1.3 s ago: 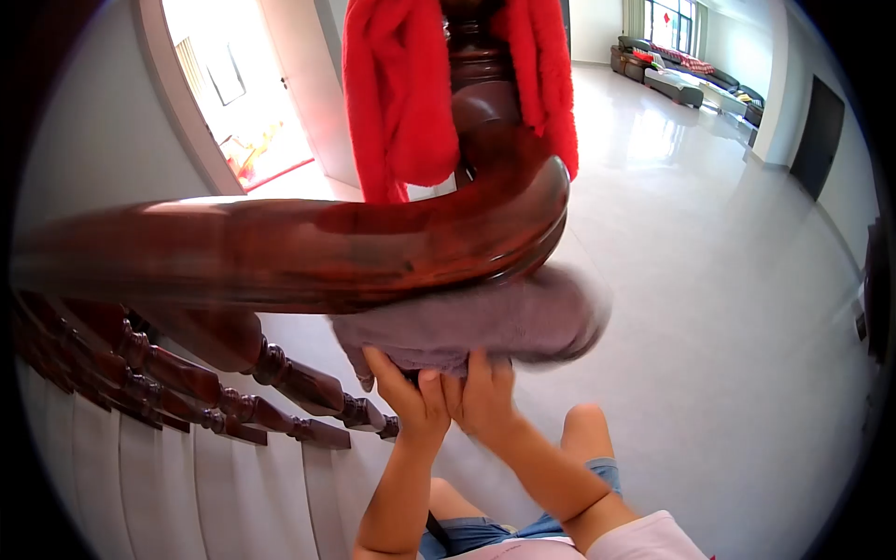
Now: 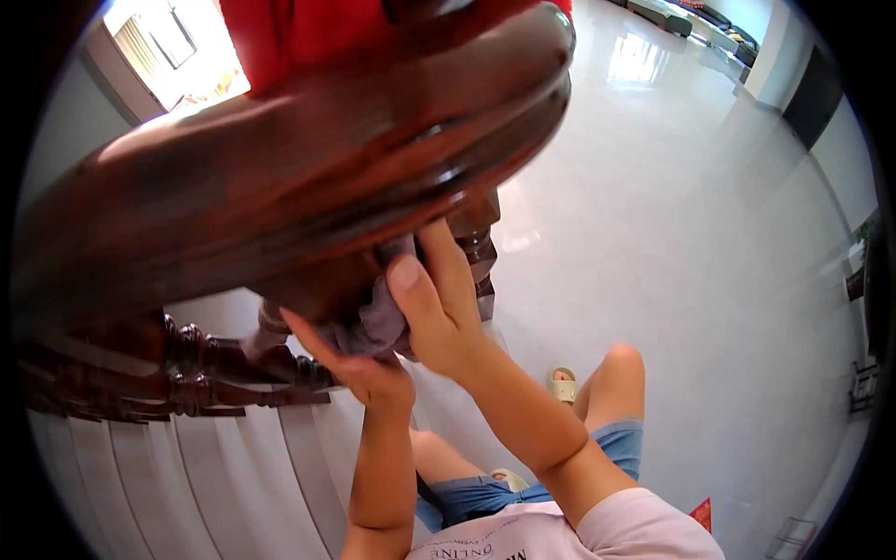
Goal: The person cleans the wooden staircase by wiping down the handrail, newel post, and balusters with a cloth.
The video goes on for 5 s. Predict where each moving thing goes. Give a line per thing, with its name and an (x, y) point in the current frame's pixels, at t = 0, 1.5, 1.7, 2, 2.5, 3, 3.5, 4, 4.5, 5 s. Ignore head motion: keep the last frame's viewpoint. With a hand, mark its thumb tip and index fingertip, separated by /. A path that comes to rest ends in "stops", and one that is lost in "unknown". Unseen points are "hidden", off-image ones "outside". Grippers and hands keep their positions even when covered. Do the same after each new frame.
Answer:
purple cleaning cloth: (371, 319) (418, 373) (316, 311) (421, 327) (412, 354) (399, 347) (430, 353) (453, 341) (455, 350) (450, 346)
left hand: (349, 379)/(269, 311) (379, 394)/(349, 376) (269, 355)/(232, 335) (376, 282)/(330, 260) (420, 340)/(396, 316) (393, 337)/(382, 314) (424, 342)/(415, 326) (430, 362)/(422, 348) (443, 366)/(442, 365) (440, 362)/(433, 354)
right hand: (388, 274)/(380, 196) (467, 353)/(484, 312) (470, 213)/(521, 171) (484, 253)/(478, 233) (426, 319)/(443, 278) (389, 334)/(416, 272) (437, 336)/(437, 319) (454, 348)/(451, 338) (462, 347)/(457, 346) (458, 337)/(456, 329)

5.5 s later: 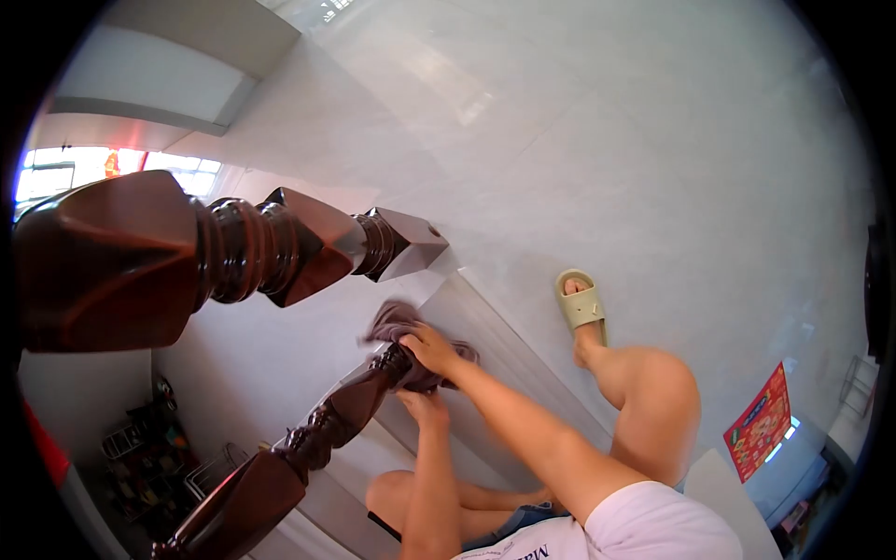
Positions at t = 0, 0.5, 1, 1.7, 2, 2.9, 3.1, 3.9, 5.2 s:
purple cleaning cloth: (409, 340) (425, 349) (358, 479) hidden outside (214, 542) outside outside (300, 441)
left hand: (387, 381)/(397, 359) (392, 362)/(401, 337) (330, 498)/(329, 468) unknown
right hand: (404, 338)/(400, 332) (415, 348)/(424, 336) (370, 482)/(372, 457) unknown

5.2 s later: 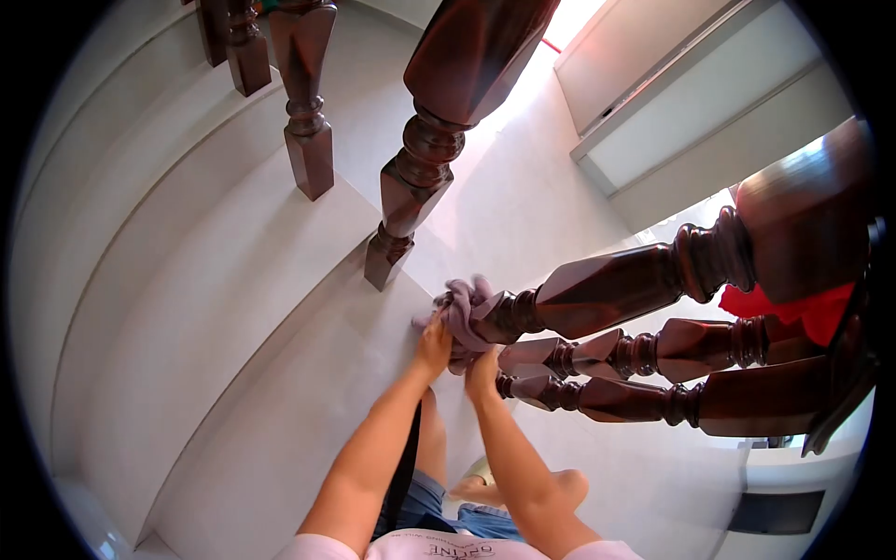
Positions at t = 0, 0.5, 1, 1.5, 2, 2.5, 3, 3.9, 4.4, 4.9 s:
purple cleaning cloth: (466, 319) (449, 342) (478, 381) (724, 267) hidden hidden hidden hidden hidden hidden
left hand: (451, 323)/(446, 307) (455, 373)/(444, 349) (457, 401)/(457, 388) (747, 244)/(712, 186) unknown
right hand: (475, 335)/(465, 325) (471, 350)/(465, 341) (494, 396)/(480, 387) (733, 300)/(722, 249) unknown

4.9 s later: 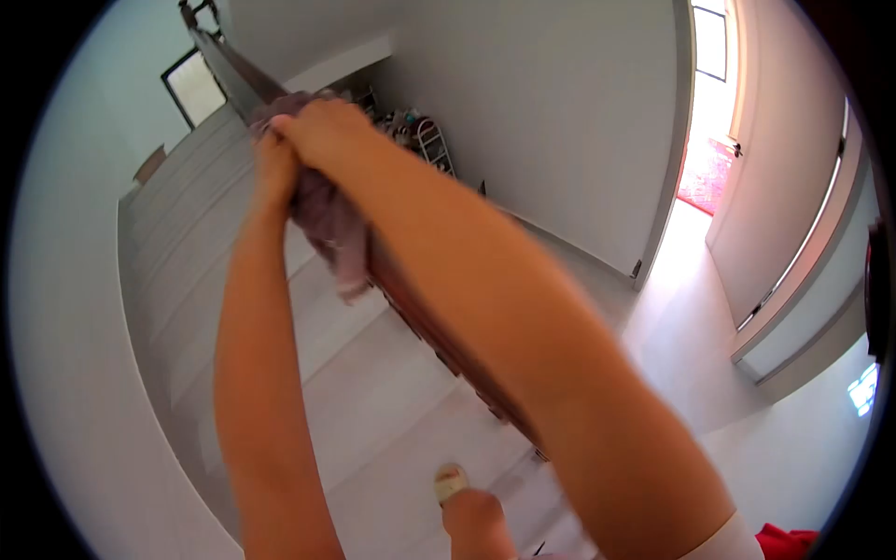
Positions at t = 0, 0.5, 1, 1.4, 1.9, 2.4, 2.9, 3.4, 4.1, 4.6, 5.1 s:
purple cleaning cloth: (322, 196) (398, 272) (683, 523) outside outside (666, 538) (648, 524) outside (678, 554) (653, 543) (661, 540)
left hand: (297, 125)/(299, 122) (364, 220)/(360, 203) (688, 535)/(658, 518) outside outside outside/(640, 553) (635, 545)/(605, 523) outside/(674, 559) (670, 555)/(682, 539) (641, 535)/(650, 522) (652, 532)/(660, 520)
right hand: (279, 139)/(304, 119) (391, 221)/(432, 223) (714, 504)/(689, 499) (741, 549)/(732, 549) outside outside/(710, 520) (641, 559)/(682, 538) outside outside/(687, 545) (640, 545)/(661, 538) (653, 537)/(681, 532)

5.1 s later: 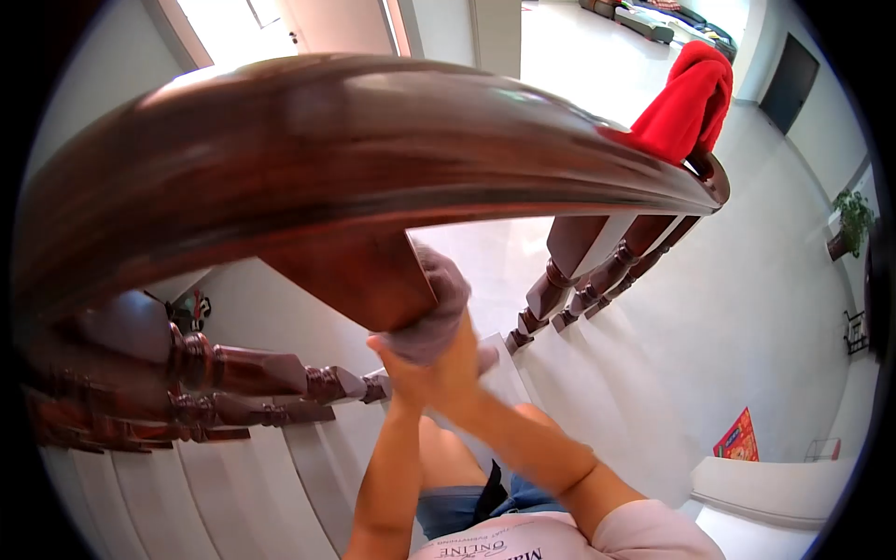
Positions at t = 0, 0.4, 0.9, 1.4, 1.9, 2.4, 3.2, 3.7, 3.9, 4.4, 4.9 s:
purple cleaning cloth: (434, 311) (439, 330) (445, 357) (460, 348) (455, 357) (461, 356) (468, 378) (465, 382) (476, 376) (595, 242) (605, 244)
left hand: (418, 325)/(407, 301) (425, 348)/(412, 322) (438, 372)/(428, 354) (442, 367)/(425, 350) (454, 375)/(441, 363) (460, 372)/(437, 361) (462, 383)/(444, 366) (466, 385)/(454, 374) (475, 385)/(465, 376) (590, 271)/(552, 229) (593, 254)/(593, 219)
right hand: (377, 329)/(407, 257) (427, 348)/(429, 308) (432, 368)/(438, 331) (471, 354)/(459, 336) (463, 354)/(450, 354) (471, 335)/(453, 341) (452, 341)/(443, 349) (465, 350)/(454, 359) (495, 357)/(481, 360) (638, 259)/(607, 238) (590, 251)/(595, 219)

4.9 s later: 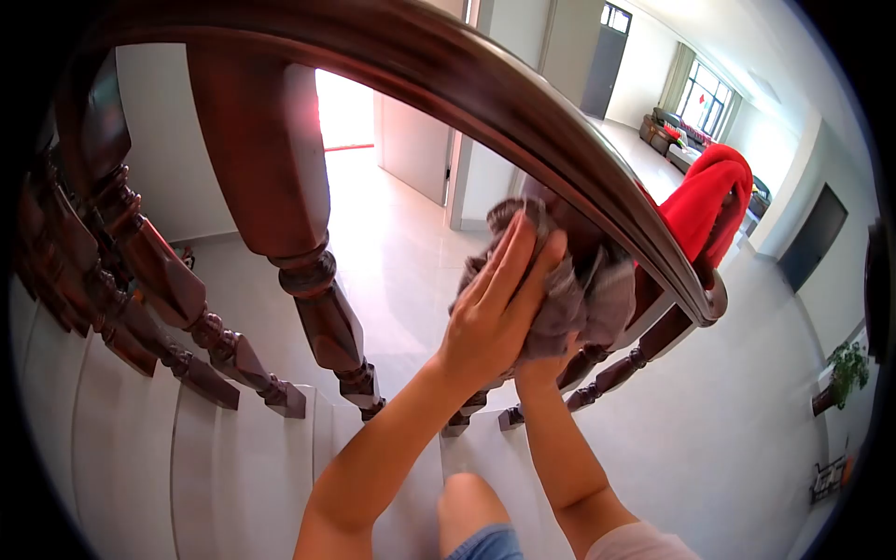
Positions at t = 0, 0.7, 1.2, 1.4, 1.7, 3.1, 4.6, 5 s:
purple cleaning cloth: (560, 291) (530, 303) (508, 344) (497, 345) (503, 354) (474, 411) (461, 433) (457, 439)
left hand: (538, 289)/(540, 229) (501, 318)/(492, 282) (507, 303)/(497, 284) (482, 336)/(484, 321) (513, 367)/(506, 344) (468, 427)/(463, 410) (462, 440)/(457, 441) (462, 442)/(457, 439)
right hand: (544, 306)/(561, 275) (533, 297)/(564, 255) (490, 332)/(522, 310) (478, 334)/(531, 304) (527, 307)/(503, 293) (473, 401)/(478, 390) (478, 401)/(479, 399) (470, 408)/(455, 414)

